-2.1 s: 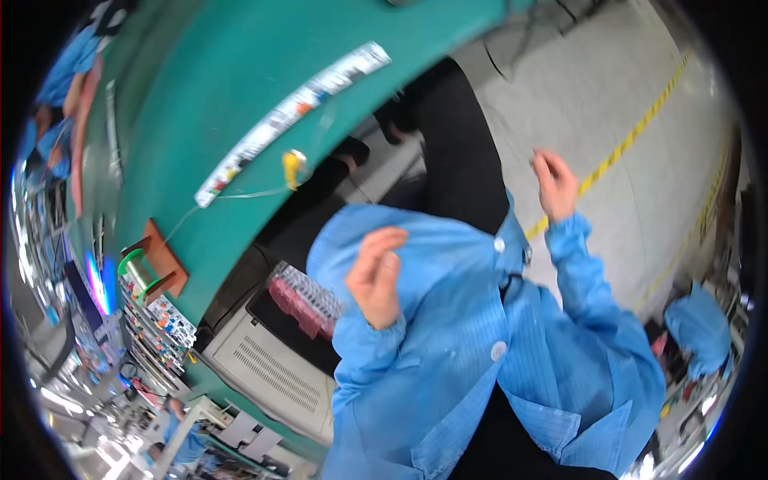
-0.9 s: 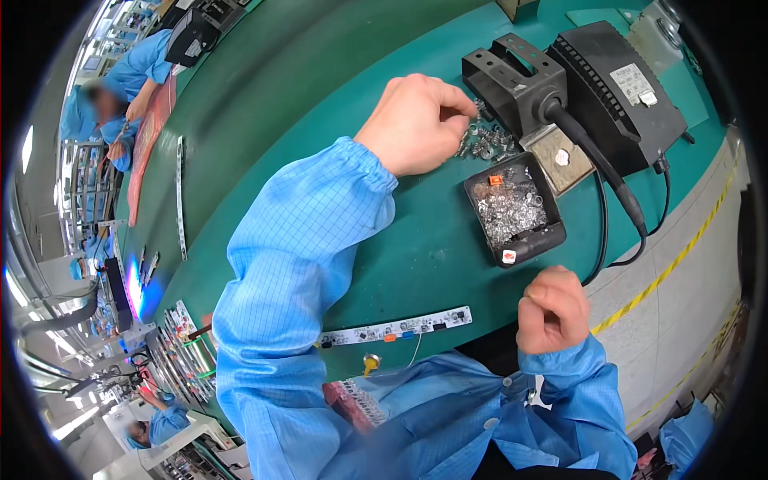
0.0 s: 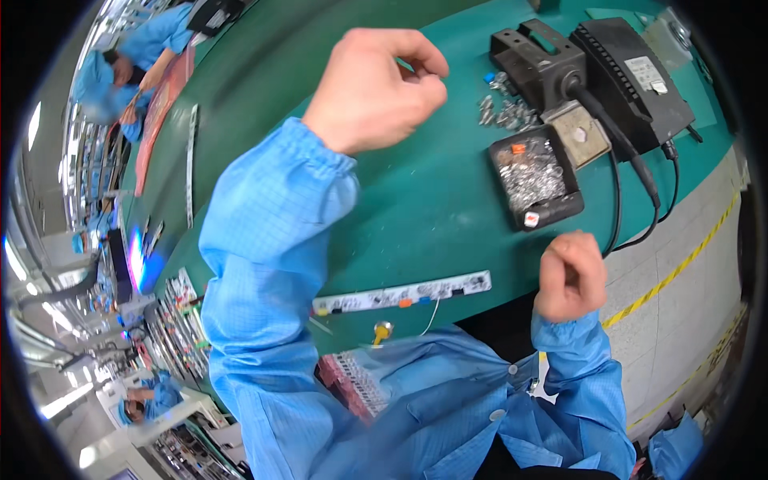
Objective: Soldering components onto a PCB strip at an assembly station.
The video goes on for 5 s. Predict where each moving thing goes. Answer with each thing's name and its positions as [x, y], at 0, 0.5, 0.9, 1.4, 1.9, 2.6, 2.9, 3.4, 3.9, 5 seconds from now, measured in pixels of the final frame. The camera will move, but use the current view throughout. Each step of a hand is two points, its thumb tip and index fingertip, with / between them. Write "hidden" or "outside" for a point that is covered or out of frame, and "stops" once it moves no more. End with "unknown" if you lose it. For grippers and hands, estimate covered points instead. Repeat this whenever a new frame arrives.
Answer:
white PCB strip: [394, 296] [394, 296] [352, 292] [375, 292] [385, 288] [399, 288] [394, 289] [386, 291] [391, 299] [347, 295]
solder wire: [426, 326] [426, 326] [426, 326] [426, 326] [426, 326] [426, 326] [426, 326] [426, 326] [426, 326] [316, 354]
small metal spring: hidden [317, 269] [332, 284] [352, 303] [371, 285] [383, 285] [387, 285] [394, 284] hidden hidden
left hand: [428, 80]/[431, 73] [307, 264]/[316, 254] [321, 298]/[329, 288] [344, 307]/[350, 294] [362, 289]/[371, 277] [372, 286]/[391, 282] [375, 286]/[392, 283] [386, 299]/[388, 289] [387, 290]/[391, 284] [434, 389]/[449, 386]
right hand: [553, 251]/[556, 243] [492, 287]/[484, 264] [475, 269]/[464, 265] [475, 269]/[470, 270] stops

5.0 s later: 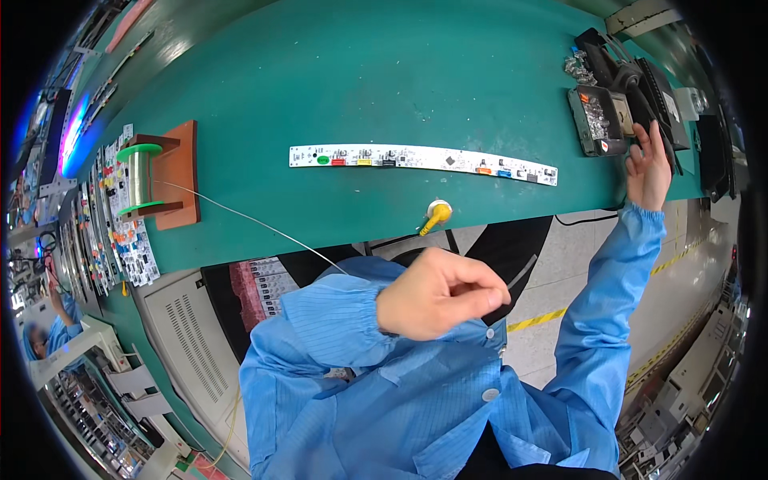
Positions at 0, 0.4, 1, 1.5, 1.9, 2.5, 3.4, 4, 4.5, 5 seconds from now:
soldering iron: [643, 106] [649, 117] [526, 170] [529, 215] [518, 230] [508, 224] [536, 227] [608, 195] [608, 186] [574, 172]
solder wire: [312, 250] [307, 248] [305, 237] [295, 222] [295, 224] [294, 226] [294, 229] [296, 230] [339, 259] [339, 259]
left hand: [497, 299]/[506, 300] [478, 260]/[490, 258] [484, 254]/[480, 247] [451, 193]/[445, 196] [453, 190]/[445, 195] [456, 186]/[448, 191] [453, 187]/[447, 191] [453, 199]/[451, 192] [286, 178]/[286, 183] [292, 167]/[290, 149]
right hand: [655, 124]/[645, 115] [676, 152]/[673, 136] [503, 239]/[538, 207] [540, 264]/[554, 245] [520, 252]/[521, 240] [513, 246]/[518, 232] [539, 250]/[541, 238] [606, 216]/[618, 190] [599, 205]/[613, 183] [564, 184]/[574, 158]

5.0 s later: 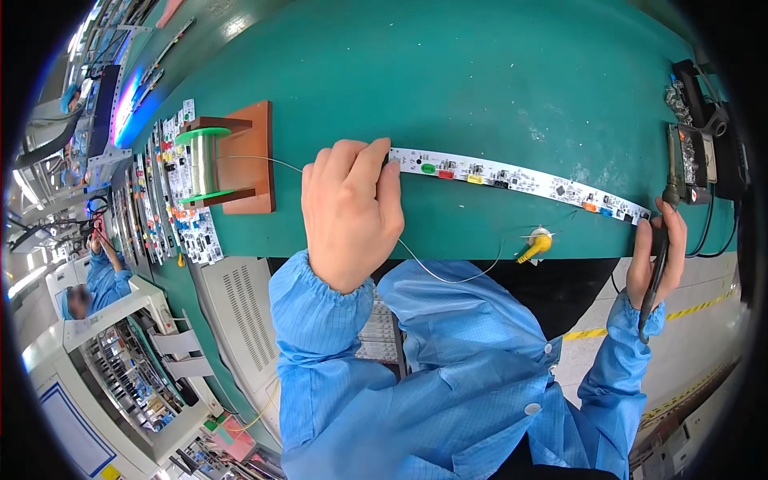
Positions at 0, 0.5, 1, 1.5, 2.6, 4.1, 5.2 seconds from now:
white PCB strip: [523, 180] [531, 182] [538, 184] [547, 184] [560, 192] [486, 186] [528, 191]
soldering iron: [666, 222] [668, 219] [688, 224] [688, 215] [688, 214] [674, 218] [679, 221]
left hand: [388, 166]/[387, 146] [391, 167]/[391, 147] [392, 181]/[388, 160] [400, 203]/[402, 170] [398, 208]/[400, 196] [354, 185]/[348, 166] [358, 176]/[367, 163]
right hand: [651, 224]/[665, 201] [648, 223]/[665, 203] [664, 228]/[687, 222] [666, 218]/[690, 209] [663, 218]/[689, 211] [642, 233]/[678, 217] [668, 228]/[683, 206]

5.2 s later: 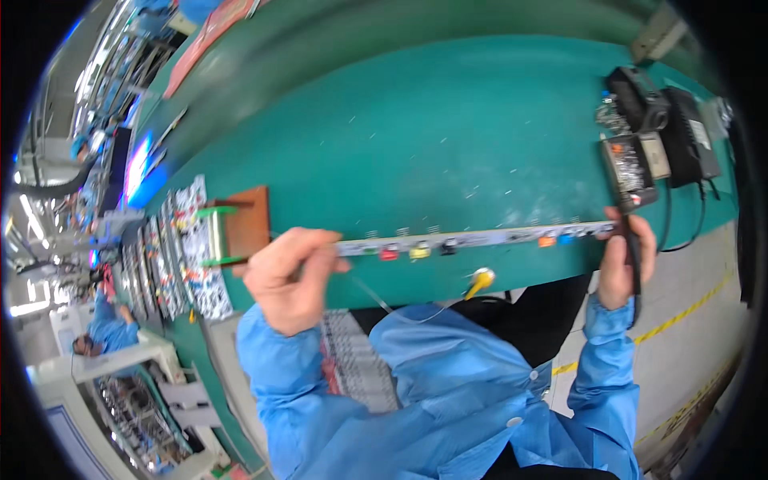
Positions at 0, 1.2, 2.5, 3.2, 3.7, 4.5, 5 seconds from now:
white PCB strip: [480, 239] [214, 233] hidden hidden hidden hidden hidden
white PCB strip: hidden [200, 225] [432, 222] [454, 237] stops
soldering iron: [628, 228] [637, 205] [691, 294] [573, 230] [563, 283] [532, 310] [529, 310]
solder wire: [390, 310] [390, 310] [390, 310] [357, 287] [360, 306] [345, 279] [345, 278]
left hand: [329, 245]/[334, 236] [219, 255]/[216, 263] [450, 238]/[468, 229] [479, 284]/[491, 275] [525, 337]/[519, 332] [469, 273]/[458, 280] [473, 269]/[464, 276]
right hand: [616, 238]/[631, 212] [630, 212]/[638, 188] [645, 376]/[695, 299] [561, 247]/[566, 238] [532, 333]/[562, 318] [529, 325]/[523, 315] [527, 320]/[521, 312]

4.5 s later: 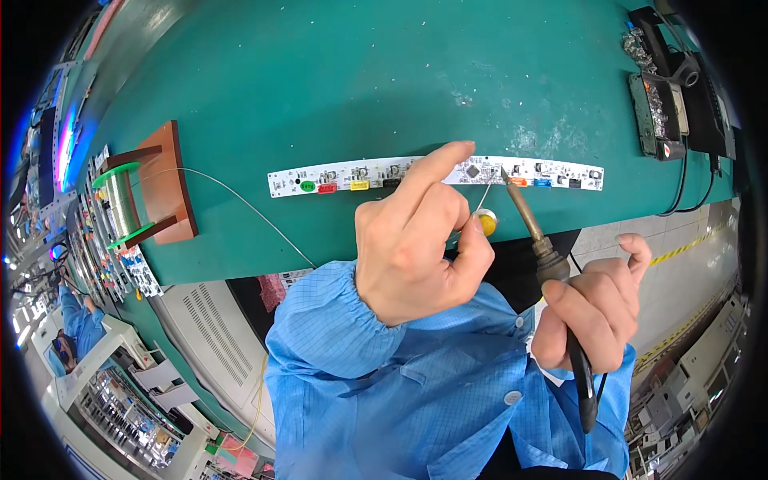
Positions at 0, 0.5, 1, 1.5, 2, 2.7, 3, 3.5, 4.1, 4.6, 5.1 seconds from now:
soldering iron: [556, 278] [550, 276] [555, 279] [676, 224] [654, 199] [648, 185] [649, 179] [664, 182] [667, 186] [669, 184] [630, 217]
solder wire: [282, 234] [282, 232] [284, 231] [270, 218] [257, 212] [394, 264] [394, 264] [394, 264] [394, 264] [285, 239] [340, 270]
left hand: [461, 216]/[448, 229] [465, 210]/[455, 222] [470, 209]/[459, 222] [468, 205]/[456, 219] [461, 204]/[458, 210] outside outside outside [639, 1]/outside [469, 226]/[473, 222] [547, 293]/[558, 288]
right hand: [548, 296]/[546, 287] [545, 288]/[542, 281] [550, 288]/[548, 281] [662, 253]/[677, 221] [643, 211]/[652, 184] [641, 191]/[651, 159] [639, 190]/[649, 156] [647, 200]/[663, 174] [648, 203]/[667, 176] [657, 193]/[673, 163] [590, 271]/[647, 236]

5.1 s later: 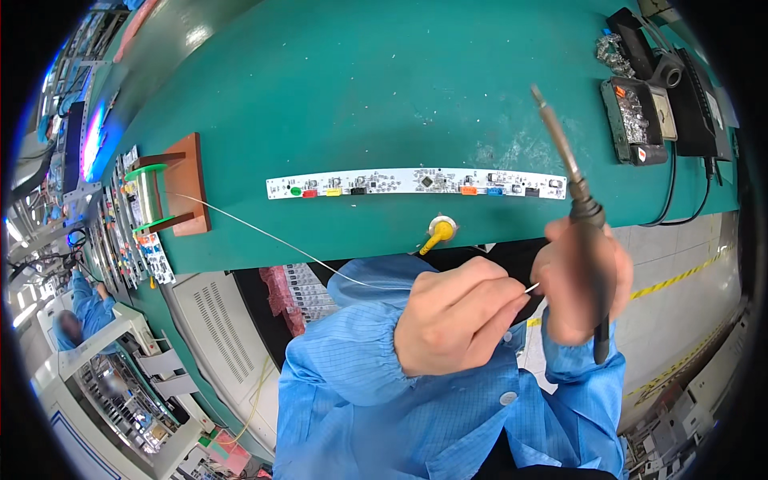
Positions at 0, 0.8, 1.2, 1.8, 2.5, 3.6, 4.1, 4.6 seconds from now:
soldering iron: [587, 218] [612, 187] [609, 188] [609, 186] [645, 207] [571, 294] [566, 290] [563, 288]
solder wire: [318, 262] [333, 239] [335, 240] [336, 238] [302, 235] [354, 228] stops
left hand: [508, 296]/[514, 290] [493, 225]/[487, 235] [495, 222]/[492, 231] [497, 223]/[494, 229] [434, 260]/[425, 256] [511, 227]/[511, 228] [510, 213]/[509, 211] [513, 213]/[510, 211]
right hand: [549, 275]/[602, 235] [635, 194]/[617, 175] [633, 195]/[612, 175] [634, 192]/[614, 173] [643, 227]/[651, 191] [569, 310]/[568, 303] [560, 302]/[561, 292] [558, 303]/[559, 292]

